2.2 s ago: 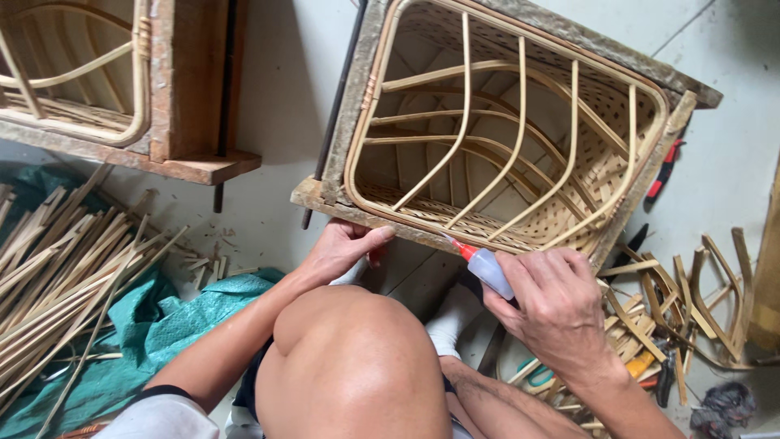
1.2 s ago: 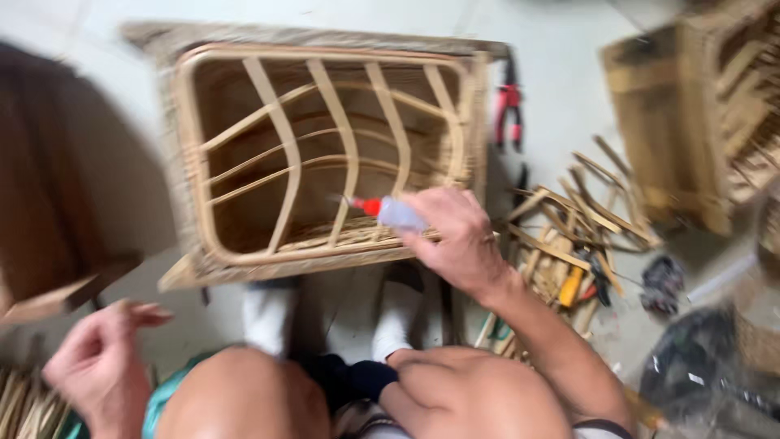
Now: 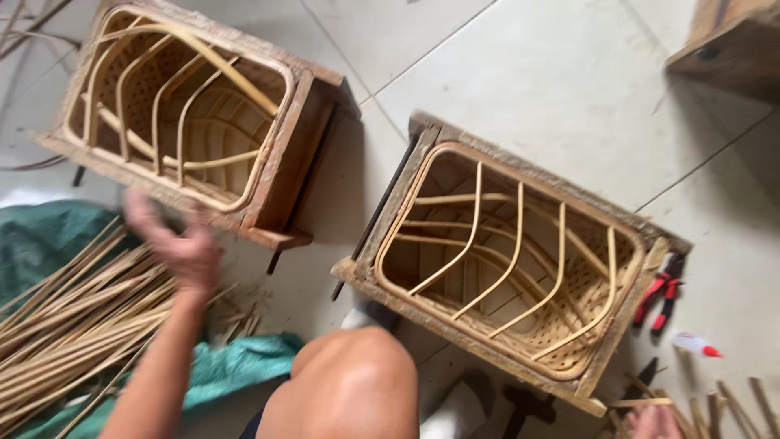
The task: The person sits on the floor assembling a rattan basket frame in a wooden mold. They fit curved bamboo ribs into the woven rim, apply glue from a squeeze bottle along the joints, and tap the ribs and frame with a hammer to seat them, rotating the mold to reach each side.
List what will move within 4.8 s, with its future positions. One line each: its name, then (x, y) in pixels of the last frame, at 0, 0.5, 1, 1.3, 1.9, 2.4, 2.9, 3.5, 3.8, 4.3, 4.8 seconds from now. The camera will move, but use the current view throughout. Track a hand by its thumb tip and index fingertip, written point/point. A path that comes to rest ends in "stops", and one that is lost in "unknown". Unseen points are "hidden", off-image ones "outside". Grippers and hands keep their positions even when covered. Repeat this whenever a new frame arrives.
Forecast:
gray-edged wooden mold with basket: (508, 262) (508, 262) (508, 262) (508, 262) (483, 275) (310, 172) (269, 128) (242, 80) (333, 177) stops
reddish-brown wooden mold with basket: (189, 116) (190, 118) (204, 66) outside outside stops
left hand: (196, 200)/(144, 187) (173, 149)/(134, 189) (188, 96)/(136, 114) outside (367, 197)/(375, 228) (190, 104)/(206, 142) (255, 201)/(227, 217) (212, 116)/(176, 133) (265, 171)/(226, 169) (329, 296)/(317, 267) (372, 322)/(382, 288)

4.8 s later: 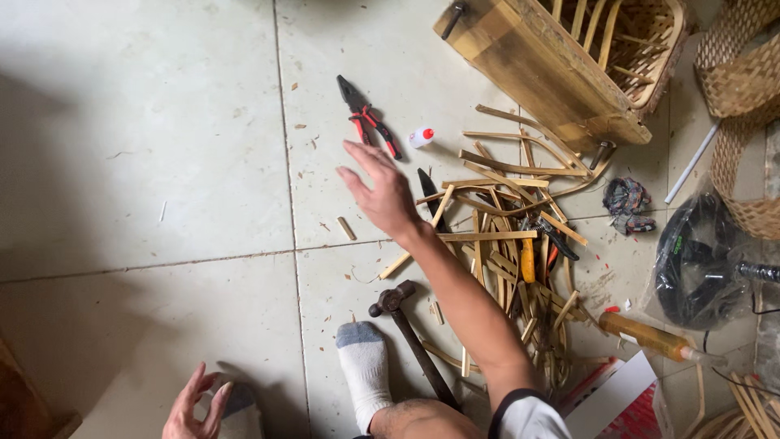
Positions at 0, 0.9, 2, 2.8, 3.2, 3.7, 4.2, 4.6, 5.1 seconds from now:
yellowish wooden mold with basket: (573, 63) (564, 36) (370, 75) (250, 187) (253, 212) (254, 220) (266, 243) (269, 257) (251, 261)
ball-peen hammer: (411, 333) (411, 333) (411, 333) (411, 333) (411, 333) (404, 318) (459, 312) (432, 324) (393, 247)
left hand: (234, 380)/(205, 352) (241, 367)/(203, 350) (243, 365)/(211, 333) (212, 314)/(185, 273) (233, 353)/(209, 319) (261, 363)/(236, 338) (283, 374)/(259, 353) (288, 388)/(269, 352) (185, 324)/(152, 289)
right hand: (342, 160)/(350, 129) outside/(503, 19) (270, 159)/(304, 157) (379, 247)/(373, 233) (375, 253)/(370, 240) (398, 319)/(412, 293) (455, 312)/(451, 310) (435, 317)/(430, 310) (406, 234)/(408, 240)

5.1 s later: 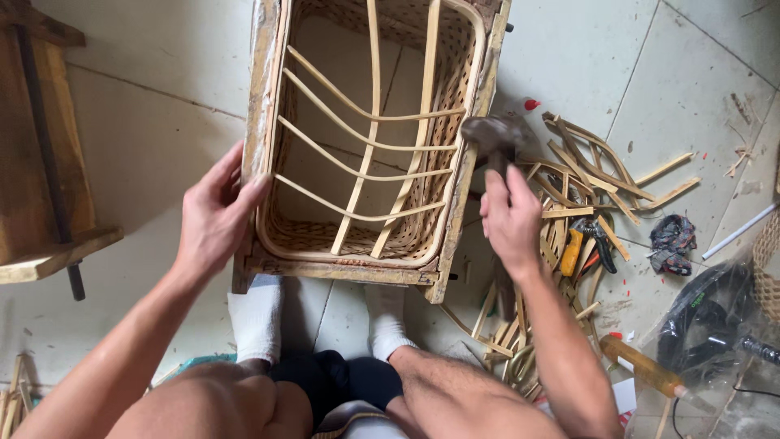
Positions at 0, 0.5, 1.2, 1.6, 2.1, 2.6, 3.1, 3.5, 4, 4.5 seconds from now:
yellowish wooden mold with basket: (368, 134) (371, 120) (371, 114) (367, 113) (374, 113) (378, 116) (382, 118) (382, 111) (383, 104) (384, 118)
ball-peen hammer: (497, 177) (535, 89) (482, 2) outside (265, 52) (273, 25) (271, 134) (275, 167) (255, 218) (299, 269)
left hand: (263, 180)/(240, 136) (268, 168)/(251, 125) (271, 166)/(253, 125) (277, 163)/(257, 124) (281, 164)/(263, 136) (274, 198)/(257, 166) (274, 224)/(258, 187) (289, 252)/(256, 190) (298, 265)/(251, 186) (287, 263)/(251, 192)
right hand: (494, 178)/(489, 187) (523, 92)/(511, 100) (475, 2)/(464, 4) outside (317, 96)/(298, 49) (316, 49)/(311, 10) (320, 152)/(302, 107) (323, 184)/(301, 145) (317, 232)/(292, 190) (351, 283)/(327, 244)

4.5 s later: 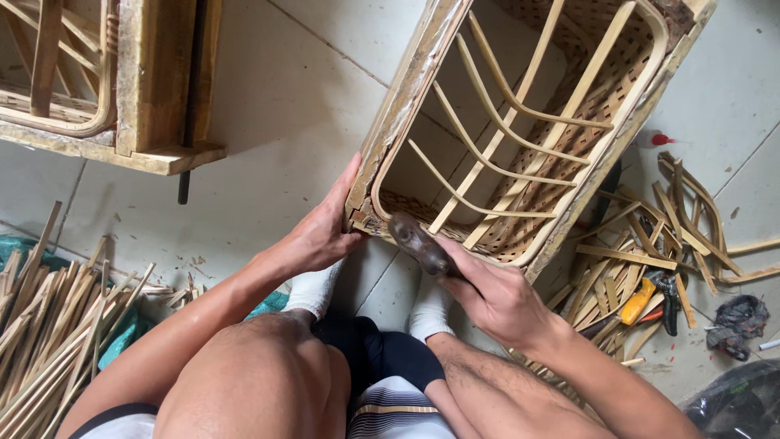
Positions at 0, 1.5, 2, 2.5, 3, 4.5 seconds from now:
yellowish wooden mold with basket: (518, 116) (503, 160) (488, 170) (501, 171) (500, 136) (515, 109)
ball-peen hammer: (436, 256) (513, 301) (571, 337) (611, 308) (707, 206) outside
left hand: (367, 233)/(356, 153) (384, 249)/(400, 218) (390, 262)/(402, 235) (409, 262)/(415, 222) (420, 105)/(404, 50) (403, 141)/(389, 95)
right hand: (442, 276)/(439, 232) (502, 312)/(512, 281) (540, 337)/(550, 316) (578, 298)/(582, 276) (659, 185)/(641, 180) outside

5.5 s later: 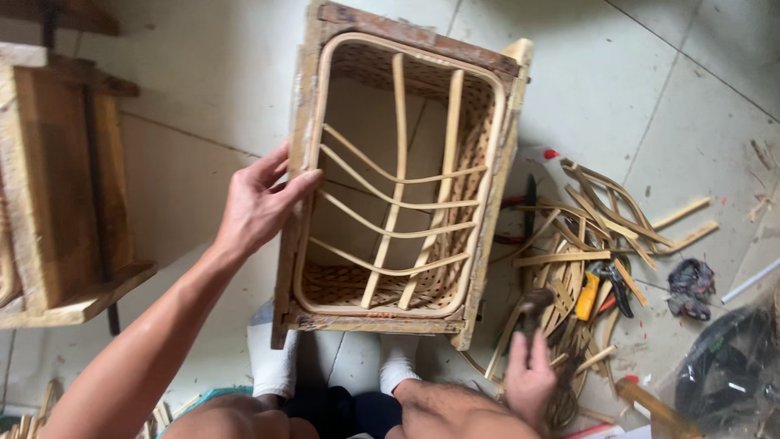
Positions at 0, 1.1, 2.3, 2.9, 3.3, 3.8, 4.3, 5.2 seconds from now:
glue bottle with red cap: (542, 155) (542, 155) (542, 155) (557, 148) (482, 98) (443, 54) (435, 47) (449, 48)
yellowish wooden mold with basket: (400, 177) (388, 199) (393, 185) stops
ball-peen hammer: (530, 329) (487, 324) stops
left hand: (314, 177)/(301, 137) (317, 117)/(302, 100) (323, 83)/(298, 44) (320, 82)/(305, 8) (333, 87)/(271, 7) (337, 86)/(282, 16) (336, 86)/(289, 18) (336, 85)/(289, 18)
right hand: (518, 337)/(530, 325) (508, 305)/(522, 286) (530, 153)/(555, 144) (551, 117)/(558, 123) (466, 118)/(480, 80) (442, 70)/(446, 30) (435, 58)/(436, 25) (450, 51)/(454, 28)

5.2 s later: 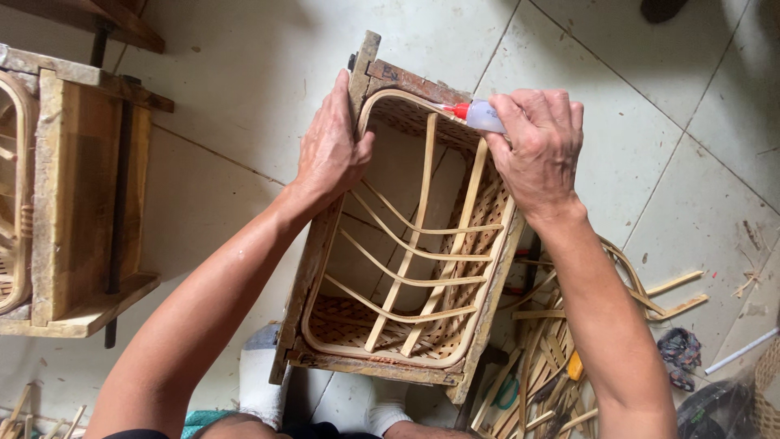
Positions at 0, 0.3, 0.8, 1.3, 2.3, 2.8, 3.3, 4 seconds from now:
glue bottle with red cap: (480, 115) (477, 115) (502, 124) (515, 131) (562, 154) (578, 172) (514, 267) (518, 258)
right hand: (483, 123)/(491, 105) (480, 122)/(491, 104) (501, 131)/(512, 115) (516, 139)/(526, 121) (558, 161)/(575, 150) (569, 181)/(590, 166) (515, 268)/(508, 271) (523, 256)/(514, 261)

